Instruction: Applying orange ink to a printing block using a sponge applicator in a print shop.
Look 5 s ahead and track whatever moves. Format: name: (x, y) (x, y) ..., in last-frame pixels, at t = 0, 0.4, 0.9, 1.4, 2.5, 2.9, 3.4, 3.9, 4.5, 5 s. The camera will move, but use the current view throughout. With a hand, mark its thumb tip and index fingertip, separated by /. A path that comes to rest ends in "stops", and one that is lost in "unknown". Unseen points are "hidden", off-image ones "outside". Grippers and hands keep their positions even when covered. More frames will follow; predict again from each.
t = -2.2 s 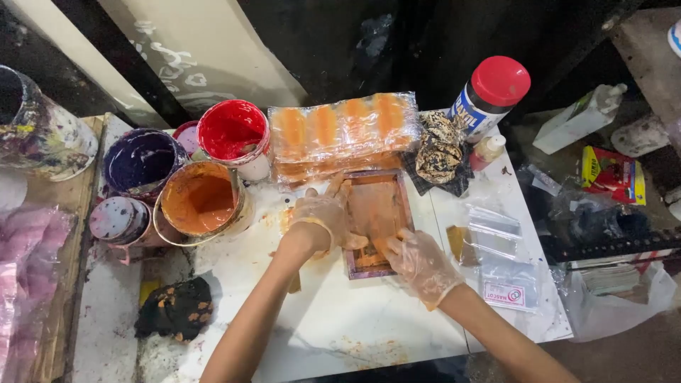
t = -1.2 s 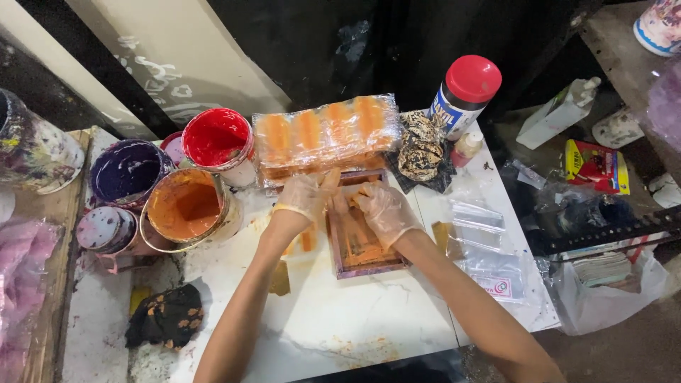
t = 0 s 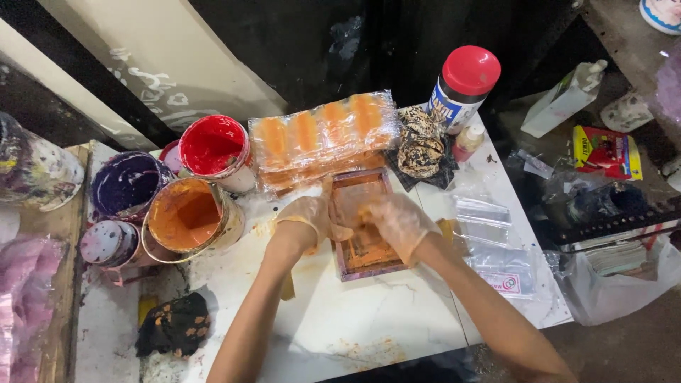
yellow square ink applicator: (365, 215) (356, 203) (366, 230) (360, 209) (369, 228) (362, 211) (366, 231) (362, 189) (376, 253) (359, 195)
left hand: (355, 250)/(329, 183) (333, 218)/(329, 209) (330, 230)/(325, 221) (352, 236)/(339, 166) (349, 231)/(337, 161) (334, 228)/(332, 172) (351, 238)/(331, 180) stops
right hand: (362, 224)/(361, 220) (365, 209)/(362, 218) (366, 240)/(372, 241) (370, 219)/(362, 213) (383, 241)/(383, 241) (353, 216)/(359, 213) (377, 243)/(369, 240) (357, 197)/(361, 191) (395, 262)/(390, 258) (358, 203)/(357, 198)

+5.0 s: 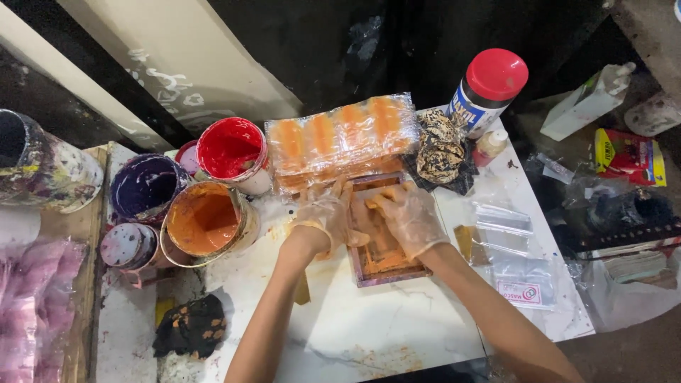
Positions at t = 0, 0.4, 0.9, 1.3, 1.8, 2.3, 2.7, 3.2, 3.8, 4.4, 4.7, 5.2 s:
wooden screen printing frame with orange ink: (386, 230) (386, 230) (386, 230) (386, 230) (386, 230) (386, 230) (386, 230) (386, 230) (386, 229) (386, 225) (396, 220) (423, 205)
yellow square ink applicator: (377, 201) (389, 253) (377, 200) (383, 235) (379, 195) (373, 179) (374, 184) (374, 184) (374, 184) (374, 177) (385, 166) (417, 148)
left hand: (370, 245)/(350, 185) (368, 244)/(349, 186) (369, 245)/(348, 185) (366, 244)/(350, 185) (365, 245)/(350, 184) (369, 245)/(350, 183) (375, 237)/(347, 181) (341, 181)/(340, 191) (342, 201)/(336, 197) (335, 211)/(325, 201) (326, 214)/(320, 203) (335, 207)/(333, 188)
right hand: (374, 208)/(373, 203) (410, 271)/(400, 262) (378, 204)/(375, 206) (404, 251)/(396, 251) (388, 200)/(379, 196) (374, 161)/(378, 172) (407, 119)/(393, 133) (379, 158)/(380, 160) (403, 186)/(408, 180) (405, 186)/(407, 185) (407, 174)/(416, 177) (443, 151)/(442, 157)

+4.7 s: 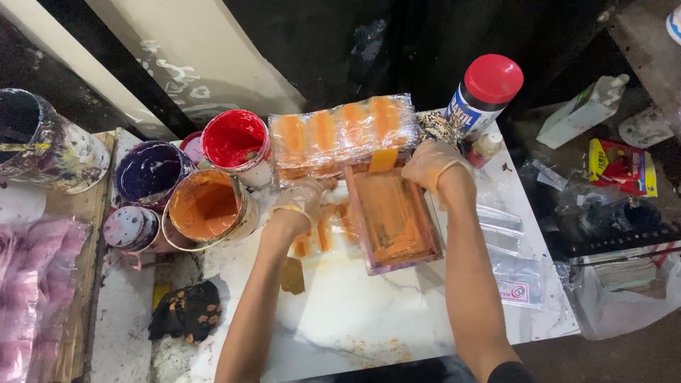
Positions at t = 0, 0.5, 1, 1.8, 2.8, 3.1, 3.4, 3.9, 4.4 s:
wooden screen printing frame with orange ink: (392, 214) (418, 199) (374, 264) (382, 287) stops
yellow square ink applicator: (383, 161) (414, 143) (348, 236) (343, 283) (340, 288) stops
plastic sheet with orange stripes: (339, 224) (339, 224) (339, 224) (339, 224) (344, 217) (344, 217) (351, 211) (352, 206) (351, 177)
left hand: (323, 207)/(318, 197) (333, 200)/(332, 183) (323, 189)/(327, 177) (323, 187)/(326, 178) (296, 229)/(289, 205) (293, 224)/(287, 204) (294, 196)/(295, 201) (312, 195)/(311, 194) (293, 175)/(285, 170)
right hand: (404, 171)/(413, 174) (439, 148)/(438, 154) (364, 217)/(360, 225) (345, 252)/(345, 253) (405, 188)/(404, 185) (418, 198)/(413, 199) (412, 191)/(407, 195) (419, 180)/(413, 181) (421, 147)/(422, 145)

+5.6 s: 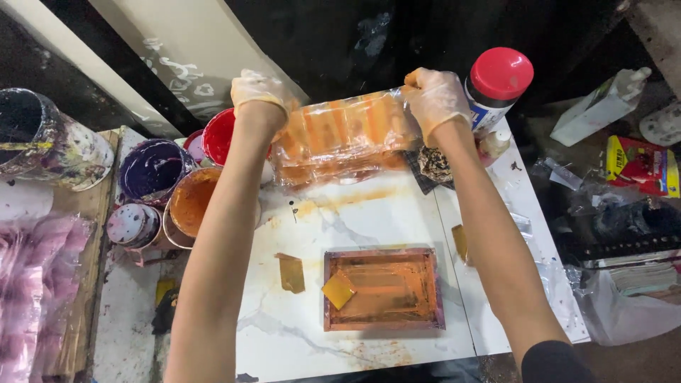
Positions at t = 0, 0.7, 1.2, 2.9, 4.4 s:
left hand: (282, 106)/(271, 102) (284, 68)/(296, 76) (308, 109)/(309, 108) (260, 123)/(189, 107) (367, 182)/(352, 194)
right hand: (409, 91)/(404, 84) (401, 71)/(399, 62) (303, 190)/(315, 161) (268, 212)/(268, 213) (458, 124)/(406, 74)

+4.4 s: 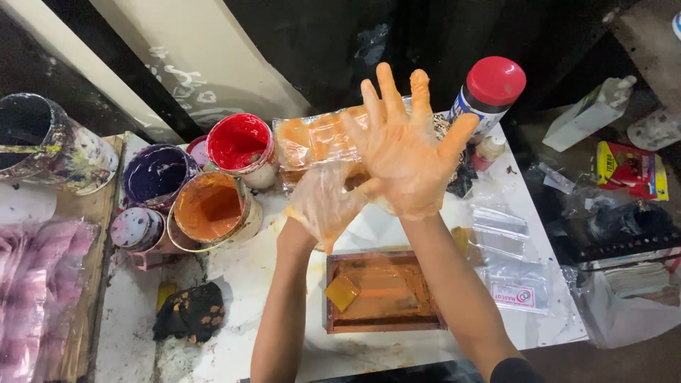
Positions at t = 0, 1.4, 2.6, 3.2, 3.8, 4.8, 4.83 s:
clear plastic sheet: hidden (499, 234) (499, 234) (497, 220) (495, 218) (463, 187) (463, 187)
left hand: (378, 179)/(361, 192) (365, 167)/(366, 155) (477, 228)/(500, 211) (483, 223)/(480, 210) (489, 222)/(480, 214) (461, 169)/(456, 167) (460, 167)/(456, 166)
right hand: (469, 120)/(420, 73) (417, 132)/(405, 117) (550, 169)/(546, 191) (524, 147)/(513, 160) (521, 148)/(511, 162) (500, 175)/(502, 174) (501, 176)/(502, 174)

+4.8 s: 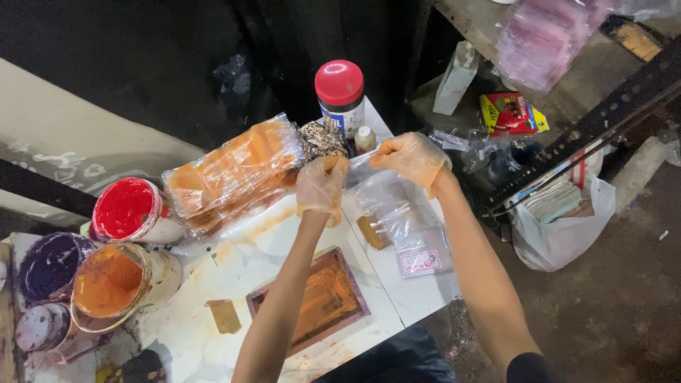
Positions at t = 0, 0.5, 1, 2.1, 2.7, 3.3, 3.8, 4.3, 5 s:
clear plastic sheet: (367, 176) (366, 172) (376, 150) (380, 137) (395, 130) (322, 175) (300, 178) (299, 177) (313, 179)
left hand: (345, 163)/(343, 163) (335, 164)/(338, 160) (337, 184)/(333, 177) (344, 174)/(342, 176) (347, 186)/(334, 166) (283, 155)/(289, 163) (225, 159)/(230, 178) (236, 165)/(241, 181) (271, 164)/(269, 173)
right hand: (369, 163)/(371, 161) (373, 164)/(376, 161) (399, 138)/(397, 133) (406, 105)/(411, 116) (441, 69)/(445, 58) (307, 141)/(301, 134) (335, 225)/(341, 222) (350, 203)/(356, 212) (291, 203)/(277, 156)

